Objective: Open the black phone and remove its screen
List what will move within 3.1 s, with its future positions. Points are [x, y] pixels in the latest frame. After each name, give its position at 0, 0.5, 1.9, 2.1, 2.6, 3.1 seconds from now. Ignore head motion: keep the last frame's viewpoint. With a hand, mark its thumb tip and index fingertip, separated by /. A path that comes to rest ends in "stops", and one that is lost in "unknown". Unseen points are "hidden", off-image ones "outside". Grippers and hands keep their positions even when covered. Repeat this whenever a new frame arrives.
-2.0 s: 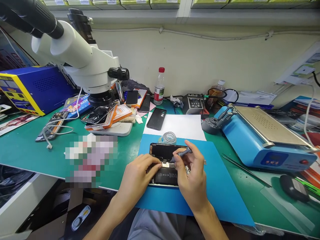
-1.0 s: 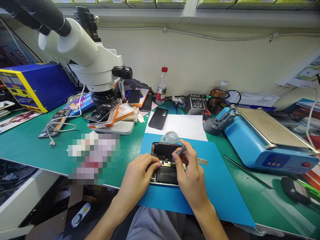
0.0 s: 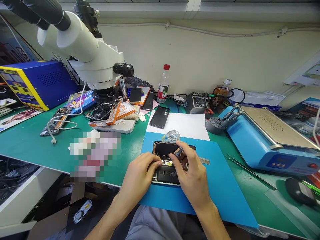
grey precision screwdriver: [178, 153] [183, 154] [257, 176] [251, 175] [249, 176] [244, 174]
left hand: [158, 160]/[161, 166] [160, 161]/[162, 168] [196, 133]/[192, 135] [206, 142]/[204, 142] [177, 119]/[174, 122] [150, 140]/[152, 143]
right hand: [175, 156]/[177, 142] [182, 160]/[182, 141] [262, 170]/[270, 162] [261, 170]/[262, 161] [256, 170]/[257, 160] [243, 168]/[250, 157]

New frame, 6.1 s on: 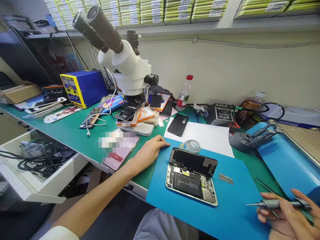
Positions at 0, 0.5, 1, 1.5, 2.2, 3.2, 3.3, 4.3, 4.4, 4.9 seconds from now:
grey precision screwdriver: [278, 204] [279, 207] [282, 210] [285, 210] [283, 210] [237, 186] [237, 186] [234, 185] [233, 186] [252, 191]
small silver metal bracket: [186, 173] [186, 173] [181, 170] [176, 167] [166, 155] stops
wider metal cover plate: hidden hidden hidden hidden hidden hidden hidden [203, 183] [203, 183] [181, 165]
left hand: [161, 144]/[173, 147] [176, 169]/[175, 169] [181, 174]/[185, 175] [177, 164]/[178, 165] [165, 156]/[165, 157] [205, 187]/[203, 186] [205, 187]/[203, 186] [201, 185]/[205, 178] [202, 185]/[204, 182] [180, 162]/[178, 167]
right hand: [267, 197]/[288, 187] [282, 198]/[290, 189] [291, 202]/[296, 190] [291, 202]/[295, 191] [293, 204]/[297, 193] [241, 179]/[243, 176] [240, 178]/[242, 176] [240, 180]/[240, 175] [240, 180]/[240, 175] [264, 187]/[265, 181]

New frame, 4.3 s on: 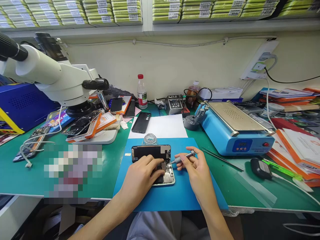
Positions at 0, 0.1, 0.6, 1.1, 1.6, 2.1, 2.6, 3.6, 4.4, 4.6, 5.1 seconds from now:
grey precision screwdriver: [182, 158] [182, 158] [193, 157] [193, 157] [202, 160] [195, 153] [196, 155] stops
wider metal cover plate: [164, 165] [164, 166] [137, 158] [127, 159] stops
left hand: [161, 169]/[163, 161] [161, 168]/[163, 164] [131, 156]/[133, 161] [125, 157]/[127, 155] [125, 158]/[125, 158] [109, 154]/[101, 170] [121, 159]/[118, 171] [132, 172]/[137, 168] stops
right hand: [182, 152]/[186, 148] [182, 152]/[186, 148] [194, 151]/[200, 147] [191, 151]/[198, 146] [204, 150]/[213, 143] [191, 149]/[191, 150] [169, 159]/[168, 161] [153, 163]/[149, 169] [154, 162]/[151, 166] [154, 162]/[150, 166] [157, 165]/[151, 166]

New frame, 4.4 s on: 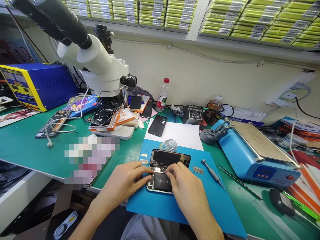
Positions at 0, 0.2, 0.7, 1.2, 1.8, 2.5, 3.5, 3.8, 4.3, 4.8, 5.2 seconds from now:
left hand: [149, 176]/[153, 173] [149, 176]/[153, 172] [149, 176]/[153, 173] [149, 175]/[153, 172] [149, 175]/[153, 172] [146, 164]/[148, 164] [152, 157]/[152, 159] [152, 157]/[152, 159] [152, 157]/[152, 160] [153, 158]/[152, 160] [152, 159]/[151, 163]
right hand: [171, 171]/[167, 174] [170, 170]/[166, 173] [173, 174]/[167, 173] [174, 171]/[167, 174] [176, 179]/[166, 174] [174, 172]/[170, 175] [172, 175]/[164, 172] [171, 177]/[163, 174] [171, 175]/[164, 171] [187, 173]/[185, 172] [185, 172]/[182, 170]

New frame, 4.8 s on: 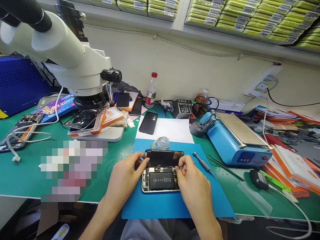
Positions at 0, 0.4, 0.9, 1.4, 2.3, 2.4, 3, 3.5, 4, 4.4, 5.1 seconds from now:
black phone screen: [164, 158] [164, 159] [164, 158] [165, 159] [116, 139] [112, 143] [115, 170] stops
left hand: [147, 158]/[146, 159] [146, 159]/[145, 163] [146, 158]/[145, 161] [147, 158]/[146, 161] [107, 161]/[100, 168] [105, 164]/[98, 171] [109, 191]/[97, 204] [136, 198]/[133, 213] [156, 190]/[161, 178] [154, 188]/[158, 169] [160, 189]/[164, 170]
right hand: [181, 167]/[179, 167] [180, 166]/[177, 166] [178, 168]/[173, 165] [198, 167]/[198, 164] [209, 165]/[203, 163] [210, 166]/[203, 163] [213, 168]/[203, 166] [210, 167]/[202, 164] [210, 167]/[202, 165] [209, 168]/[200, 164] [203, 168]/[194, 166]

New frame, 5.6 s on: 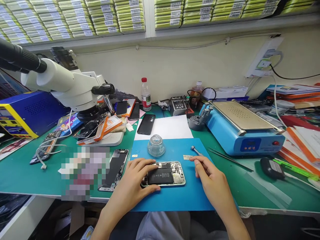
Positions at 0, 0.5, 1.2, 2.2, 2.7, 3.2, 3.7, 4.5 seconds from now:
left hand: [157, 184]/[159, 167] [157, 185]/[159, 167] [151, 175]/[152, 176] [154, 176]/[155, 180] [150, 175]/[155, 174] [152, 175]/[159, 170] [152, 174]/[157, 171] [151, 175]/[152, 175]
right hand: [196, 159]/[190, 161] [196, 160]/[190, 160] [196, 159]/[190, 159] [197, 160]/[191, 161] [196, 160]/[191, 160] [197, 160]/[191, 161] [196, 160]/[190, 160] [177, 171]/[175, 160]

